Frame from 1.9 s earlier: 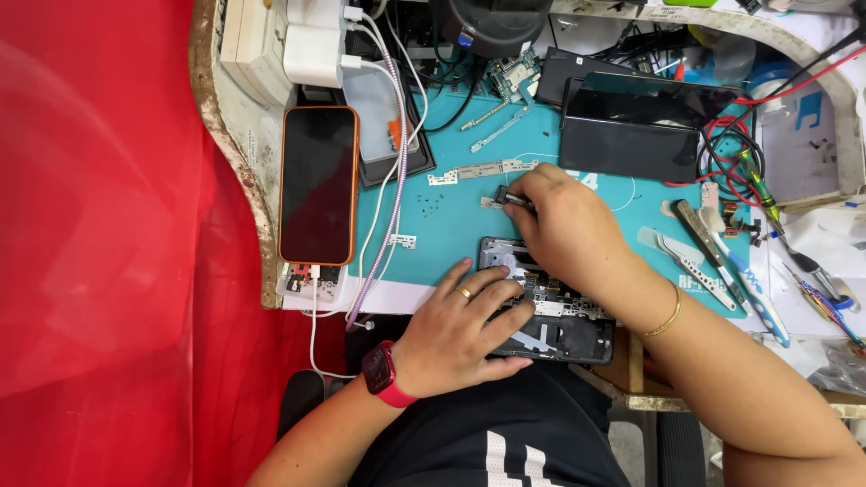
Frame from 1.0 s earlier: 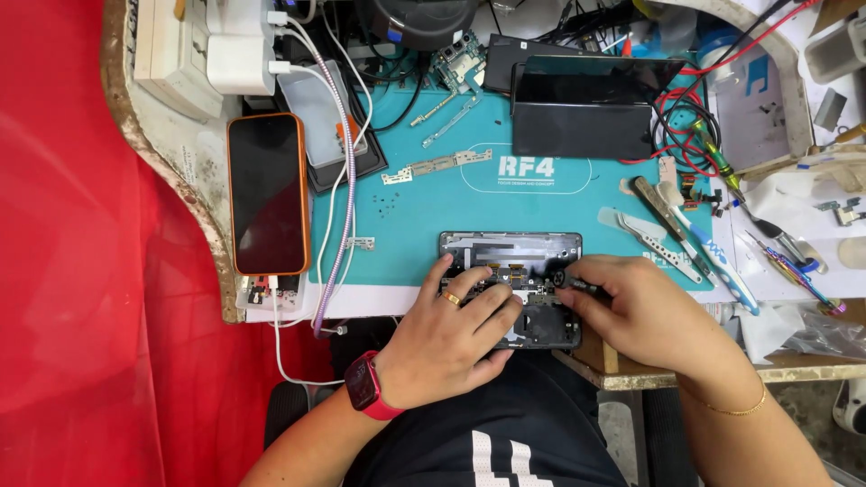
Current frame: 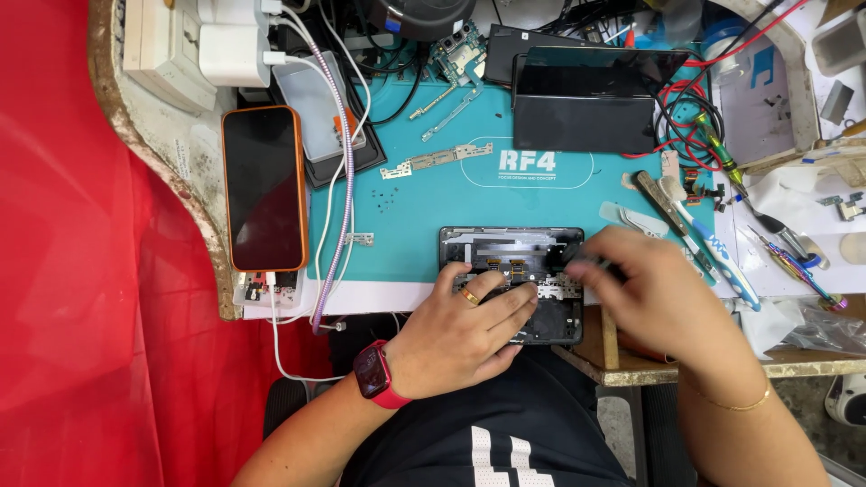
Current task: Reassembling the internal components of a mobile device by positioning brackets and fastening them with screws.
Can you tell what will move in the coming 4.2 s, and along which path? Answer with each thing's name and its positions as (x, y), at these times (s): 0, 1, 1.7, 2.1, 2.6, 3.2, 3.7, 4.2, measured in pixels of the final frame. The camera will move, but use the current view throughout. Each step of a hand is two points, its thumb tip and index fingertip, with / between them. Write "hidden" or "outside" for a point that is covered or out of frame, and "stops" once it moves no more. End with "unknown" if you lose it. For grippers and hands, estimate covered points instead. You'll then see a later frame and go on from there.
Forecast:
dark precision screwdriver: (602, 268) (431, 175) (583, 203) (598, 289) (593, 288) (597, 289) (644, 300) (633, 307)
left hand: (521, 343)/(533, 301) (525, 346)/(523, 308) (522, 327)/(531, 301) (532, 320)/(532, 299) (539, 317)/(532, 300) stops
right hand: (573, 269)/(590, 272) (437, 173)/(430, 164) (593, 194)/(598, 172) (620, 278)/(616, 261) (613, 282)/(612, 267) (616, 279)/(617, 264) (671, 301)/(684, 293) (651, 313)/(662, 305)

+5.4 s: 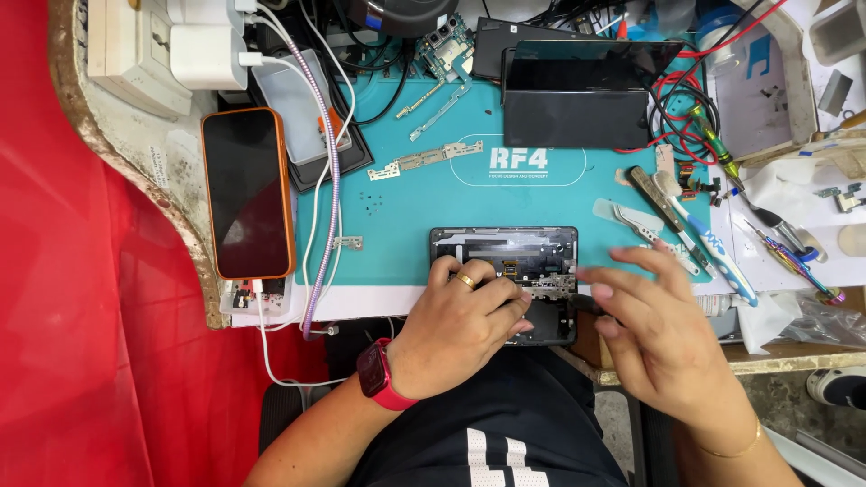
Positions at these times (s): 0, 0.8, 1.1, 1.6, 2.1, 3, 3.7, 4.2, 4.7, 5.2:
dark precision screwdriver: (589, 306) (590, 307) (607, 313) (597, 314) (599, 311) hidden hidden (552, 256) (351, 233) (476, 269)
opened foldable phone chassis: (503, 287) (503, 288) (503, 288) (504, 287) (504, 287) (503, 286) (501, 289) (493, 293) (488, 302) (485, 294)
small silver metal bracket: (348, 243) (348, 243) (348, 243) (348, 243) (348, 243) (348, 243) (348, 243) (348, 243) (397, 266) (451, 290)
left hand: (530, 322)/(525, 299) (532, 319)/(525, 300) (536, 318)/(523, 302) (536, 319)/(525, 297) (531, 332)/(527, 288) (488, 358)/(460, 238) (488, 359)/(456, 240) (486, 361)/(462, 248) (478, 362)/(448, 299) (466, 365)/(420, 302)
right hand: (604, 325)/(599, 294) (588, 316)/(608, 303) (609, 320)/(650, 310) (593, 324)/(627, 309) (593, 319)/(631, 310) (533, 315)/(561, 309) (548, 320)/(564, 306) (530, 282)/(529, 241) (351, 247)/(347, 228) (465, 283)/(478, 282)

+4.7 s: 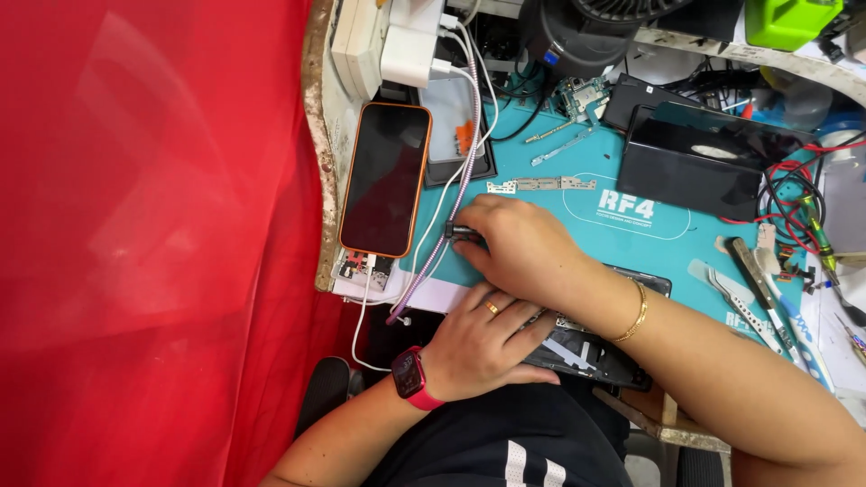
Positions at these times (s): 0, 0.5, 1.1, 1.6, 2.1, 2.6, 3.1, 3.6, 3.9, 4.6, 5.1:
dark precision screwdriver: (463, 233) (579, 292) (557, 307) (561, 300) (654, 222) (533, 199) (652, 280) (641, 304) stops
small silver metal bracket: (500, 272) (548, 306) (540, 307) (546, 312) (550, 313) (555, 312) (560, 311) stops
left hand: (568, 379)/(553, 313) (555, 379)/(526, 309) (559, 374)/(538, 313) (555, 367)/(549, 322) (562, 373)/(556, 324) (563, 367)/(552, 326) (551, 316)/(550, 305) (567, 316)/(552, 311) (566, 312)/(555, 310) stops
right hand: (460, 245)/(458, 227) (567, 302)/(578, 305) (563, 318)/(565, 314) (568, 308)/(559, 298) (629, 228)/(621, 229) (539, 203)/(541, 188) (665, 281)/(683, 258) (653, 309)/(670, 293) (653, 309)/(669, 293) (648, 299)/(657, 281) (652, 301)/(663, 285)

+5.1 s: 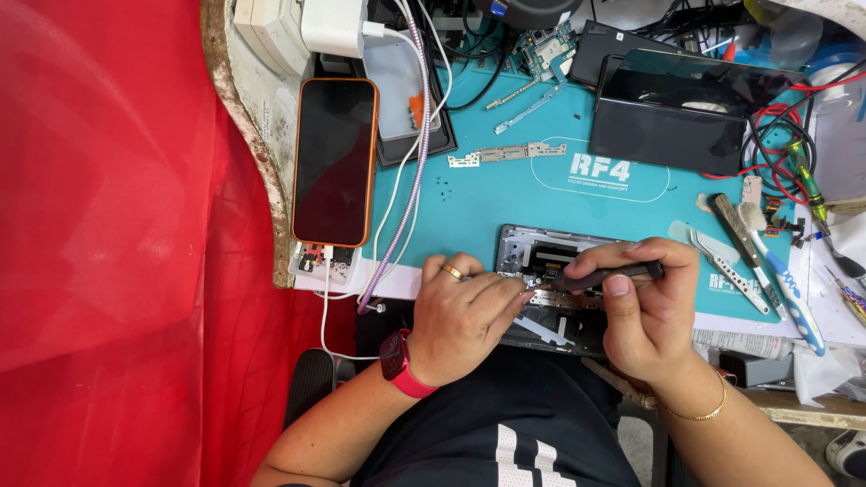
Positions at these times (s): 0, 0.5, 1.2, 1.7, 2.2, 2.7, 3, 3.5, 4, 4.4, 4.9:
dark precision screwdriver: (605, 277) (617, 292) (584, 289) (560, 287) (550, 290) (562, 299) (590, 297) (588, 300) (577, 304) (558, 308) hidden
left hand: (526, 293)/(525, 290) (529, 294)/(518, 291) (527, 293)/(518, 293) (526, 292)/(518, 291) (527, 292)/(517, 292) (525, 290)/(520, 289) (520, 291)/(523, 285) (518, 291)/(524, 283) (496, 291)/(514, 255) (492, 290)/(510, 253) (493, 287)/(504, 251)
right hand: (620, 275)/(630, 256) (625, 298)/(643, 277) (575, 325)/(551, 309) (579, 329)/(561, 301) (569, 327)/(556, 298) (571, 311)/(578, 297) (600, 306)/(625, 286) (593, 308)/(616, 288) (574, 311)/(592, 282) (551, 312)/(555, 290) (551, 327)/(534, 294)

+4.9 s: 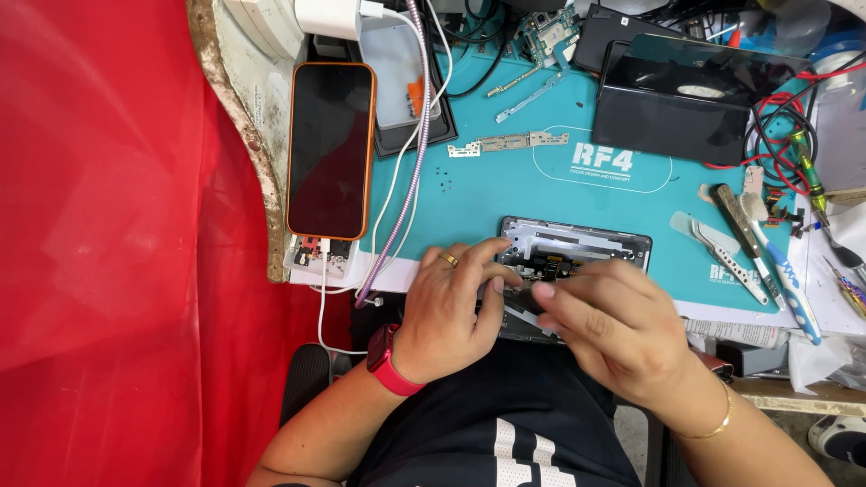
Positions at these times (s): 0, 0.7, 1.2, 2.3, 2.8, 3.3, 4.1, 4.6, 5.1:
dark precision screwdriver: hidden hidden (838, 224) (833, 257) stops
opened foldable phone chassis: (571, 284) (571, 283) (573, 287) (576, 285) (575, 286) (584, 289) stops
left hand: (495, 279)/(506, 242) (498, 279)/(509, 243) (500, 280)/(510, 248) (527, 316)/(528, 282) (518, 361)/(583, 243) (522, 343)/(596, 265) stops
right hand: (556, 320)/(539, 286) (551, 320)/(533, 297) (837, 249)/outside (659, 284)/(665, 261) (624, 266)/(625, 239) (599, 299)/(596, 295) (591, 306)/(591, 293) (605, 296)/(600, 287) (613, 287)/(599, 281)

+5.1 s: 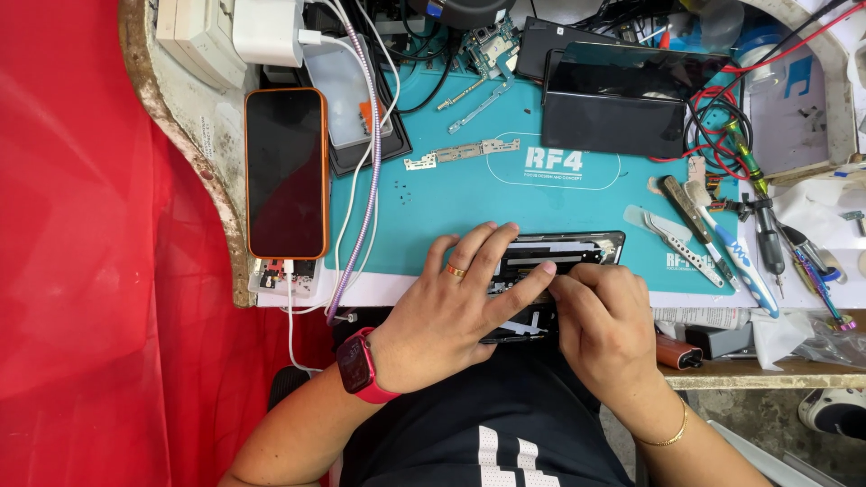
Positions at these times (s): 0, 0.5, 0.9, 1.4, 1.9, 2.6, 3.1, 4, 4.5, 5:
silver perforated tweezers: (685, 252) (685, 252) (685, 252) (685, 252) (685, 252) (673, 237) (689, 238) (584, 280) (614, 288) (725, 255)
left hand: (495, 344)/(550, 267) (500, 343)/(551, 267) (497, 341)/(540, 260) (496, 347)/(532, 255) (498, 349)/(527, 272) (506, 349)/(541, 292) (507, 350)/(542, 291) (506, 349)/(541, 292) (504, 349)/(539, 292) (506, 351)/(544, 283)
right hand: (570, 284)/(556, 280) (551, 289)/(557, 286) (548, 289)/(549, 283) (537, 291)/(530, 268) (563, 312)/(540, 301) (675, 254)/(680, 242) (698, 250)/(692, 237) (602, 289)/(583, 269) (617, 286)/(606, 285) (769, 274)/(758, 213)

